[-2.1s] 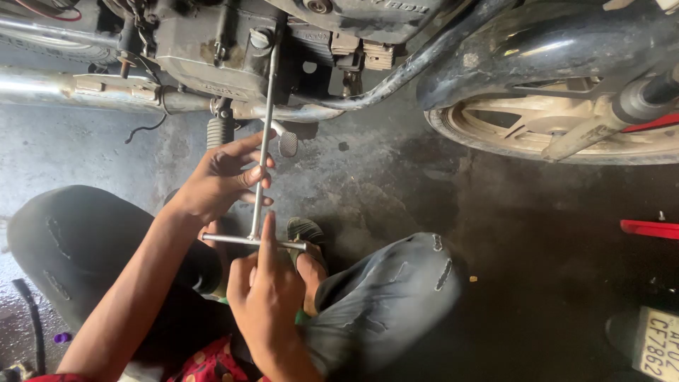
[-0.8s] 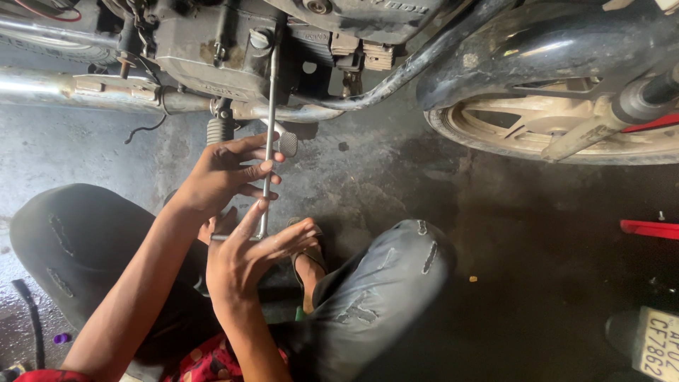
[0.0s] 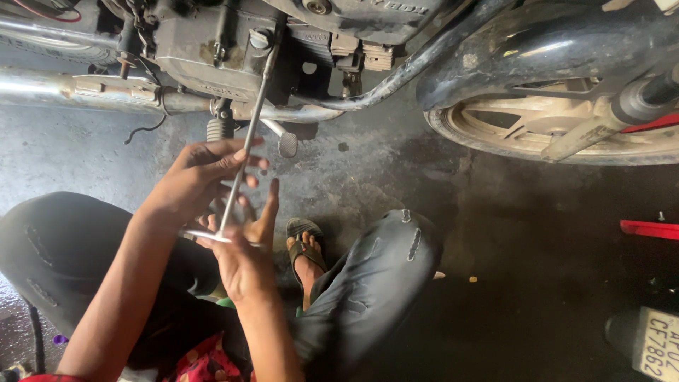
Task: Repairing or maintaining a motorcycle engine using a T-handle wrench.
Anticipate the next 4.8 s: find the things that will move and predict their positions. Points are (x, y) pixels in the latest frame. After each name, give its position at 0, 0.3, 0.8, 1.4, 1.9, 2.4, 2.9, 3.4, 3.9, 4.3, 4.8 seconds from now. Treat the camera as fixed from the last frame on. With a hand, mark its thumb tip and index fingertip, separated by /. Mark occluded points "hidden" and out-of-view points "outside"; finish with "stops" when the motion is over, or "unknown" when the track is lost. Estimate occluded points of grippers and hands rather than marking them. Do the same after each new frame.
slim steel T-handle wrench: (246, 152) (255, 152) (260, 151) (266, 149) stops
left hand: (242, 157)/(261, 147) (248, 187)/(260, 178) (254, 213)/(258, 208) (263, 211)/(260, 211) (273, 215)/(271, 201) (272, 218)/(272, 204) (273, 218)/(273, 197) (273, 222)/(271, 195) (272, 222)/(259, 209) (270, 223)/(265, 213) (267, 218)/(247, 224)
right hand: (237, 236)/(273, 180) (298, 229)/(255, 181) (302, 222)/(259, 194) (299, 220)/(272, 193) (286, 215)/(304, 205) (285, 220)/(285, 205) (284, 218)/(289, 205) (282, 219)/(289, 203) (283, 220)/(283, 205) (281, 216)/(295, 208) (279, 236)/(323, 232)

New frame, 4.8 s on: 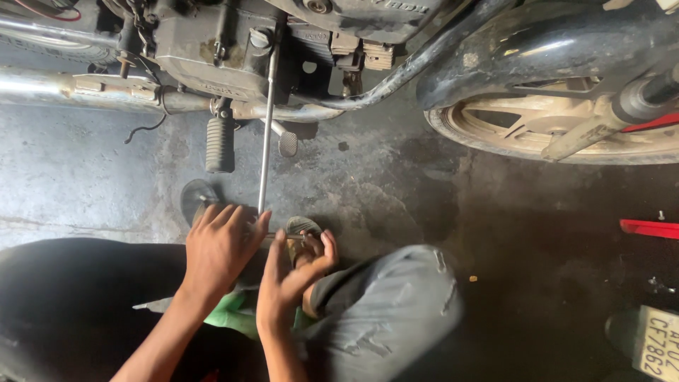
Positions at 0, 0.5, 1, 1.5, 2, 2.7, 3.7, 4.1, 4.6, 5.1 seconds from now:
slim steel T-handle wrench: (265, 149) (267, 148) (292, 209) (281, 216) (277, 230) (272, 162) (263, 146) (262, 147) stops
left hand: (267, 218)/(247, 224) (264, 229)/(255, 226) (284, 246)/(272, 255) (271, 249)/(265, 248) (268, 268)/(273, 254) (265, 247)/(231, 253) (250, 230)/(238, 226) (250, 232)/(201, 244) (248, 226)/(227, 244) (210, 218)/(254, 243)
right hand: (279, 236)/(323, 232) (287, 259)/(305, 238) (294, 242)/(311, 226) (281, 231)/(283, 230) (290, 201)/(268, 213) (286, 130)/(274, 172) (280, 117)/(268, 160) (280, 117)/(267, 159) (275, 116)/(263, 151) (274, 112)/(261, 146)

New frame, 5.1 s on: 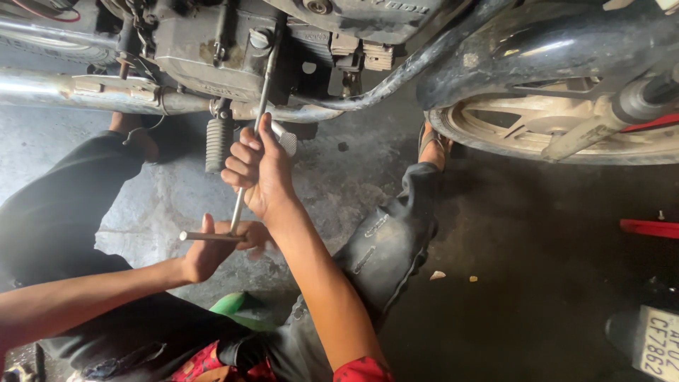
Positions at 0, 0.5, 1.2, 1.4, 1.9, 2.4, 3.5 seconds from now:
slim steel T-handle wrench: (253, 149) (262, 149) (266, 150) (269, 147) (272, 144) (276, 141) (248, 297)
left hand: (206, 220)/(251, 245) (261, 228)/(231, 246) (275, 240)/(241, 245) (286, 238)/(264, 247) (287, 237)/(277, 226) (284, 232)/(269, 213) (235, 295)/(240, 282)
right hand: (270, 114)/(257, 149) (276, 116)/(263, 151) (280, 116)/(267, 154) (277, 113)/(269, 153) (273, 111)/(259, 148) (273, 117)/(263, 146) (287, 238)/(278, 256)

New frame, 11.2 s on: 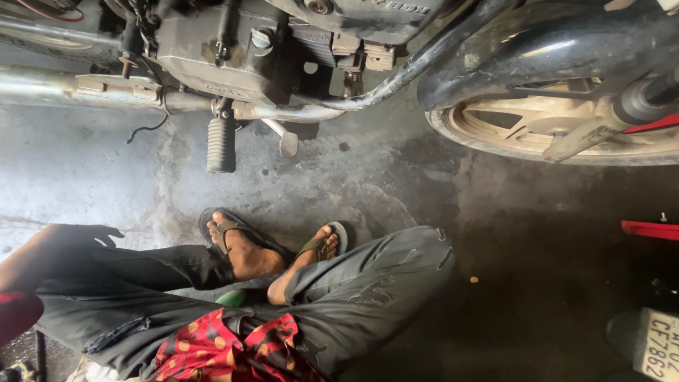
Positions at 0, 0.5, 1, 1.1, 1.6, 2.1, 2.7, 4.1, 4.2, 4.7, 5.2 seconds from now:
larger steel T-handle socket wrench: hidden hidden (390, 294) (351, 262) (236, 218) (220, 177) (188, 157) (195, 157) (191, 157) (202, 158) (195, 158)

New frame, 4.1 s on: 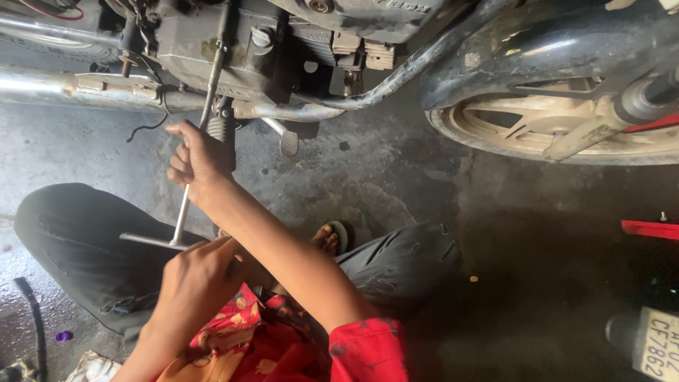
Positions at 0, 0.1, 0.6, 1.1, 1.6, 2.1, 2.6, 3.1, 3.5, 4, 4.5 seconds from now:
larger steel T-handle socket wrench: (194, 159) (190, 159) (202, 160) (195, 160) (210, 158) (215, 160) (217, 160) (201, 159) (192, 160) (180, 156) (189, 152)
left hand: (246, 262)/(238, 256) (253, 259)/(238, 254) (92, 219)/(153, 222) (191, 235)/(216, 273) (182, 244)/(210, 249) (195, 255)/(210, 233) (167, 237)/(220, 225) (185, 211)/(206, 212) (174, 206)/(183, 208) (160, 187)/(171, 188) (166, 186)/(176, 185)
right hand: (173, 125)/(174, 136) (162, 122)/(190, 140) (180, 124)/(211, 145) (178, 118)/(208, 150) (207, 141)/(192, 141) (222, 258)/(229, 237) (202, 260)/(212, 243) (202, 254)/(205, 242) (194, 259)/(207, 236) (140, 277)/(172, 219) (119, 285)/(132, 218)

